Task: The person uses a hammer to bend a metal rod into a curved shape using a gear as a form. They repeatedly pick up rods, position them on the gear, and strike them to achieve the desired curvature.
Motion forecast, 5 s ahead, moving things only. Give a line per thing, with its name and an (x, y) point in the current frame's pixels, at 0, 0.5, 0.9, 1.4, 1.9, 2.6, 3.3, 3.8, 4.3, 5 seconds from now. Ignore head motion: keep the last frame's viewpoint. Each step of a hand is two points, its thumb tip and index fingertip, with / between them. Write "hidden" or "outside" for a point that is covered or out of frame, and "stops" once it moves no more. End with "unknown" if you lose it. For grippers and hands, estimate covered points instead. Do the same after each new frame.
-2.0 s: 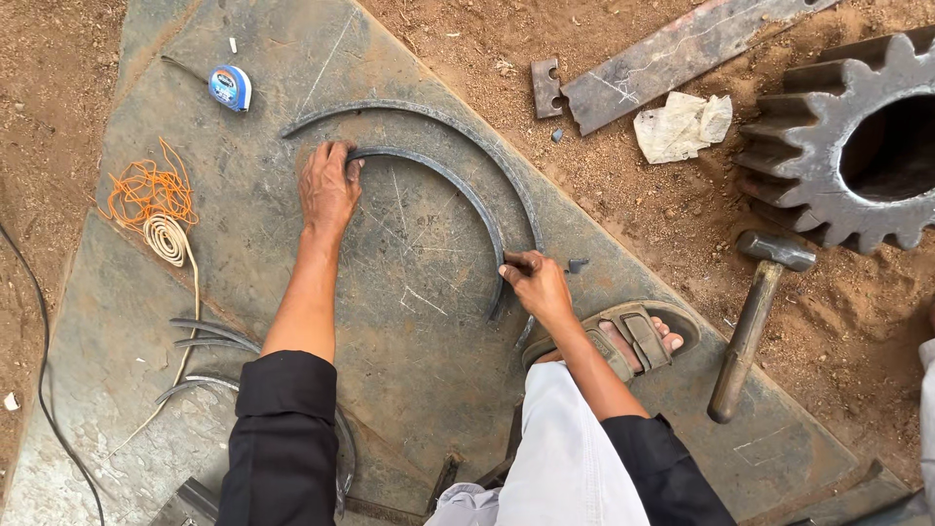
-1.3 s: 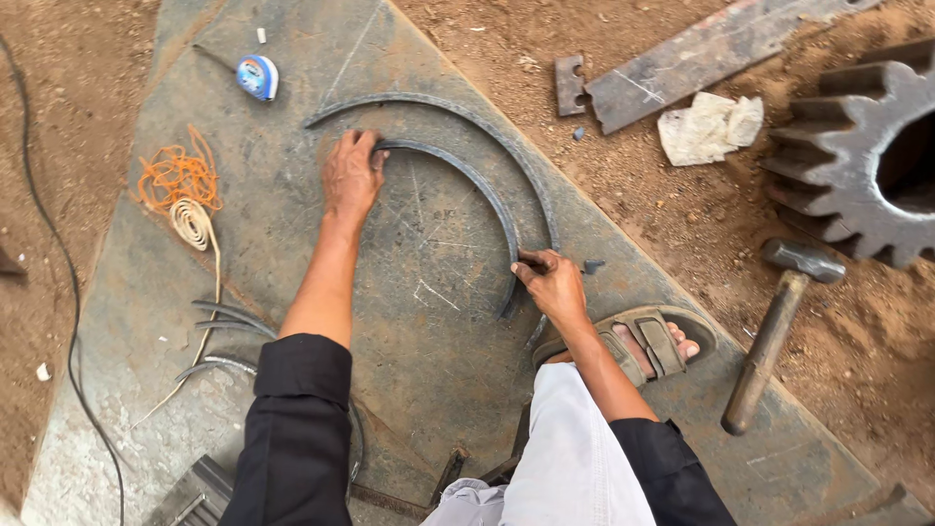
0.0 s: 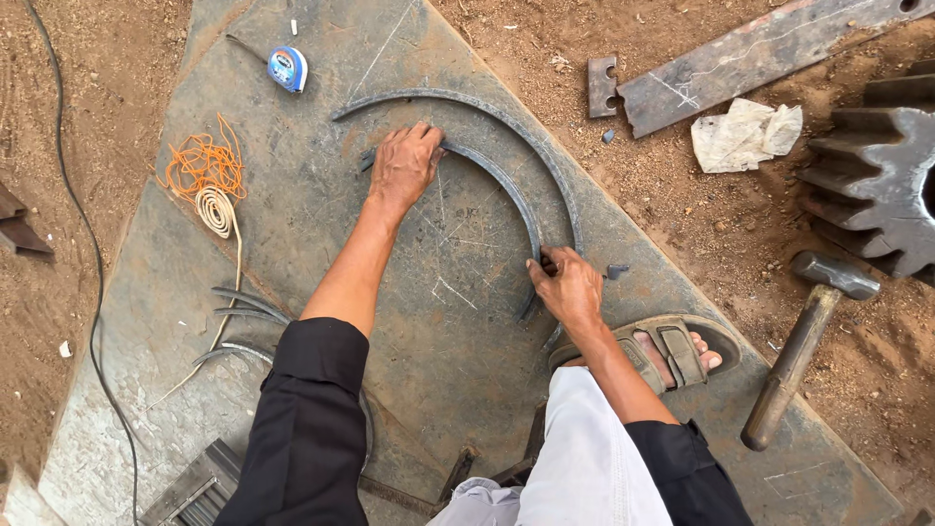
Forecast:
short curved metal rod: (497, 174) (495, 176) (496, 179) (488, 177) (490, 157) (499, 156) (500, 166) (481, 185) outside outside
hammer with wooden handle: (804, 333) (804, 333) (804, 333) (804, 333) (804, 333) (804, 333) (804, 333) (796, 352) (806, 348) outside
left hand: (438, 154)/(435, 142) (447, 158)/(451, 139) (442, 156)/(449, 140) (437, 155)/(438, 150) (409, 156)/(404, 148) (394, 160)/(376, 140) (404, 144)/(387, 131) (376, 200)/(344, 201) (662, 173)/(645, 187) (771, 157)/(767, 160)
right hand: (530, 265)/(542, 251) (537, 256)/(543, 247) (535, 258)/(541, 248) (610, 281)/(619, 265) (864, 435)/(887, 432) (804, 409)/(830, 401) (798, 375)/(815, 376) (772, 341)/(787, 341) (761, 324)/(780, 326) outside

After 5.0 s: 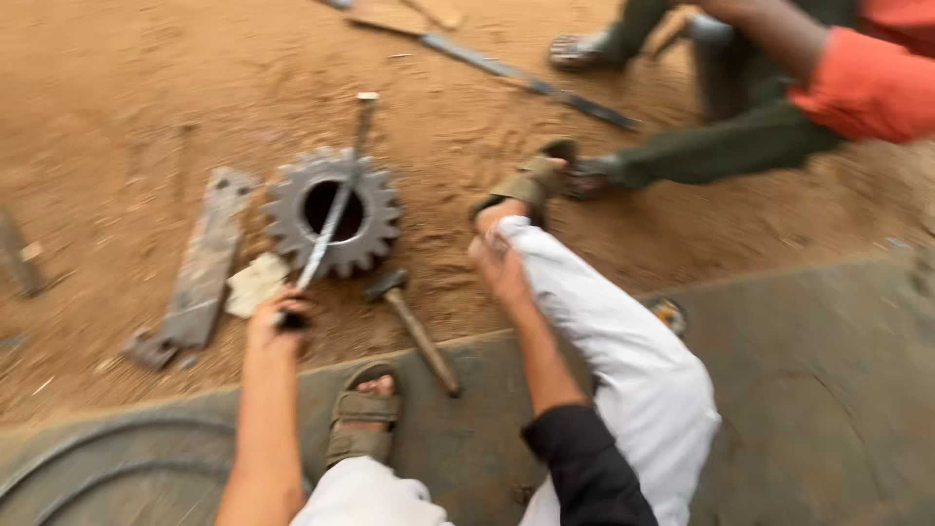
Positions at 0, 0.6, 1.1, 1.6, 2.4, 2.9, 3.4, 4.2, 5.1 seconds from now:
short curved metal rod: (340, 197) (351, 223) (352, 216) (366, 189) (365, 193) (353, 197) (329, 192) (328, 228) (297, 261)
hammer with wooden handle: (412, 324) (412, 324) (412, 324) (412, 324) (420, 331) (384, 261) (387, 226) (436, 203) (404, 339)
left hand: (291, 281)/(289, 283) (285, 280)/(298, 282) (288, 283)/(286, 283) (302, 238)/(300, 245) (298, 258)/(303, 256) (285, 263)/(279, 249) (272, 269)/(276, 267) (257, 273)/(253, 277) (247, 362)/(243, 320)
right hand: (480, 251)/(493, 231) (506, 266)/(514, 242) (433, 217)/(454, 191) (410, 232)/(436, 204) (423, 337)/(435, 343) (396, 308)/(415, 284) (389, 286)/(407, 279) (421, 275)/(440, 265) (477, 257)/(485, 258)

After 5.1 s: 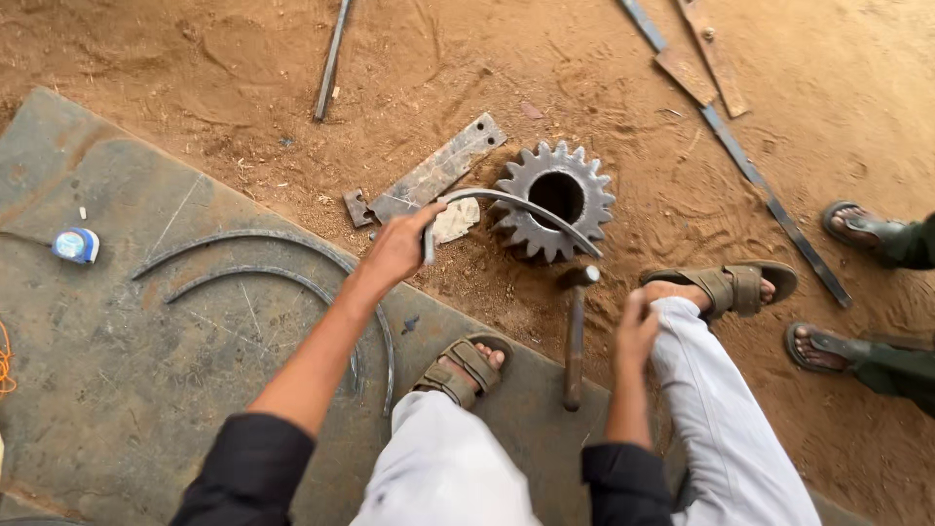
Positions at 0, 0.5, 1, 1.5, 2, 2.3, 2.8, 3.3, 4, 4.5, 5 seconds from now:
short curved metal rod: (514, 199) (410, 231) (297, 290) (291, 292) (300, 296) (298, 294) (293, 294) (292, 297) (299, 299) stops
left hand: (423, 248)/(442, 214) (318, 279)/(312, 278) (226, 294)/(219, 280) (216, 298)/(214, 285) (222, 298)/(212, 287) (215, 299)/(210, 290) (224, 299)/(215, 286) (222, 299)/(214, 288) (227, 299)/(219, 291) (225, 297)/(219, 290) (286, 304)/(300, 292)
right hand: (638, 298)/(636, 303) (497, 295)/(498, 295) (353, 392)/(370, 379) (344, 378)/(366, 364) (349, 359)/(359, 346) (350, 354)/(357, 342) (349, 353)/(353, 339) (348, 353)/(351, 339) (356, 366)/(355, 347) (354, 363)/(353, 345) (351, 361)/(353, 342)

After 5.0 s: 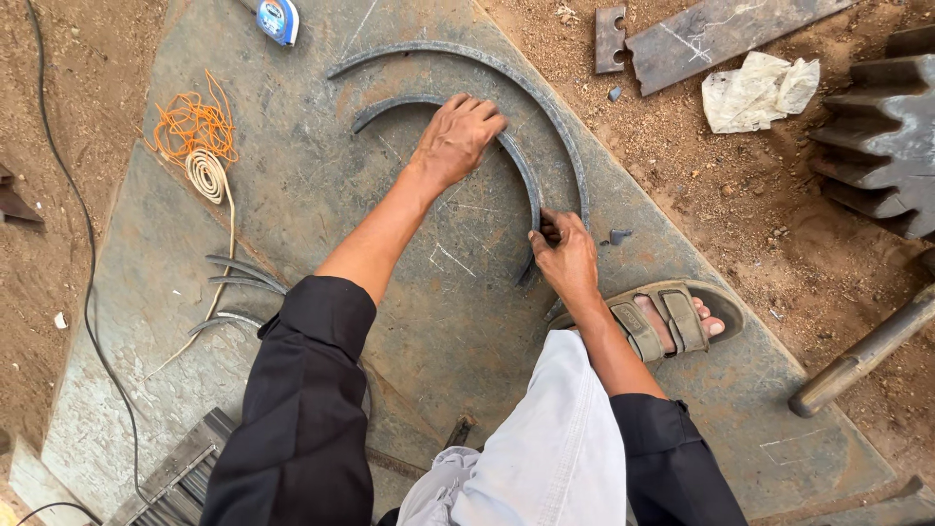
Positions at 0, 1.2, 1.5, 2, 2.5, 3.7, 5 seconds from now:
short curved metal rod: (504, 139) (494, 131) (496, 138) (498, 141) (497, 135) (508, 149) (480, 130)
left hand: (481, 135)/(501, 125) (409, 112)/(405, 91) (416, 109)/(412, 94) (414, 112)/(412, 96) (414, 107)/(413, 91) (418, 110)/(415, 97) (448, 76)/(397, 12)
right hand: (535, 232)/(543, 209) (539, 233)/(543, 210) (530, 234)/(540, 213) (532, 230)/(540, 213) (533, 231)/(540, 214) (534, 234)/(539, 216) (798, 256)/(902, 246)

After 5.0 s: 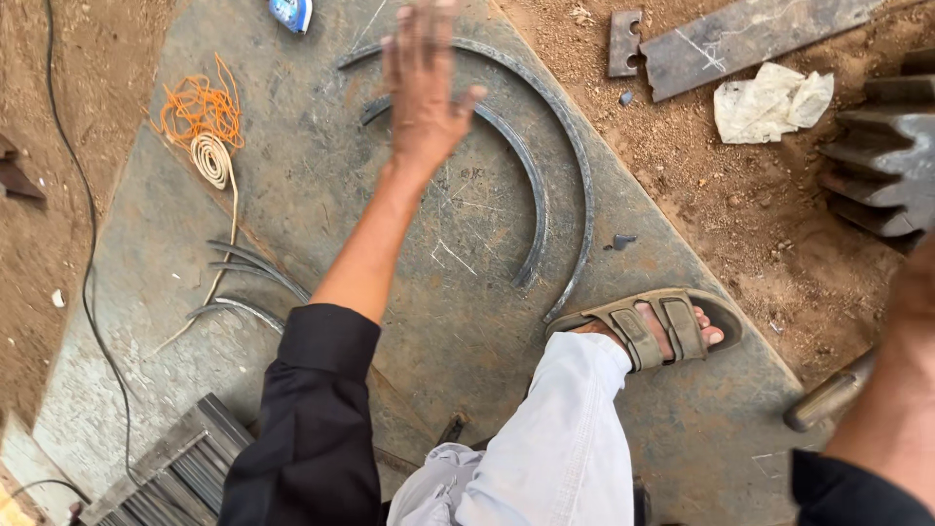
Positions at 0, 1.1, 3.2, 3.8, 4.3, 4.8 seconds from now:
short curved metal rod: (511, 137) (516, 143) (540, 171) (540, 171) (506, 153) (497, 142)
left hand: (484, 80)/(441, 13) (425, 112)/(418, 102) (573, 139)/(594, 48) (484, 95)/(486, 66) (418, 114)/(415, 96) (426, 113)/(423, 97)
right hand: (826, 294)/outside (839, 284)/outside outside (623, 267)/(626, 248) (534, 249)/(549, 236) (535, 249)/(548, 239)

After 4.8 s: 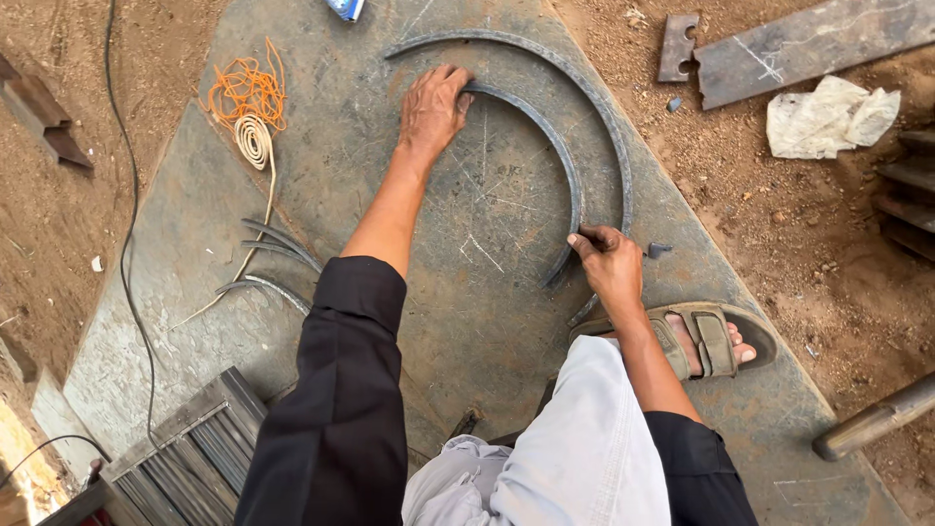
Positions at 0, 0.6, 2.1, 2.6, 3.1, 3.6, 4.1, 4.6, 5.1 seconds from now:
short curved metal rod: (546, 127) (596, 157) outside outside outside outside outside (573, 157) (559, 145)
hammer with wooden handle: (891, 411) (891, 411) outside outside outside outside outside stops
left hand: (470, 98)/(468, 82) (511, 106)/(507, 83) outside outside outside outside (773, 264)/(805, 205) (459, 129)/(461, 109) (454, 132)/(456, 95)
right hand: (575, 238)/(587, 229) (608, 257)/(625, 251) outside outside outside outside outside (580, 292)/(608, 274) (567, 279)/(591, 272)

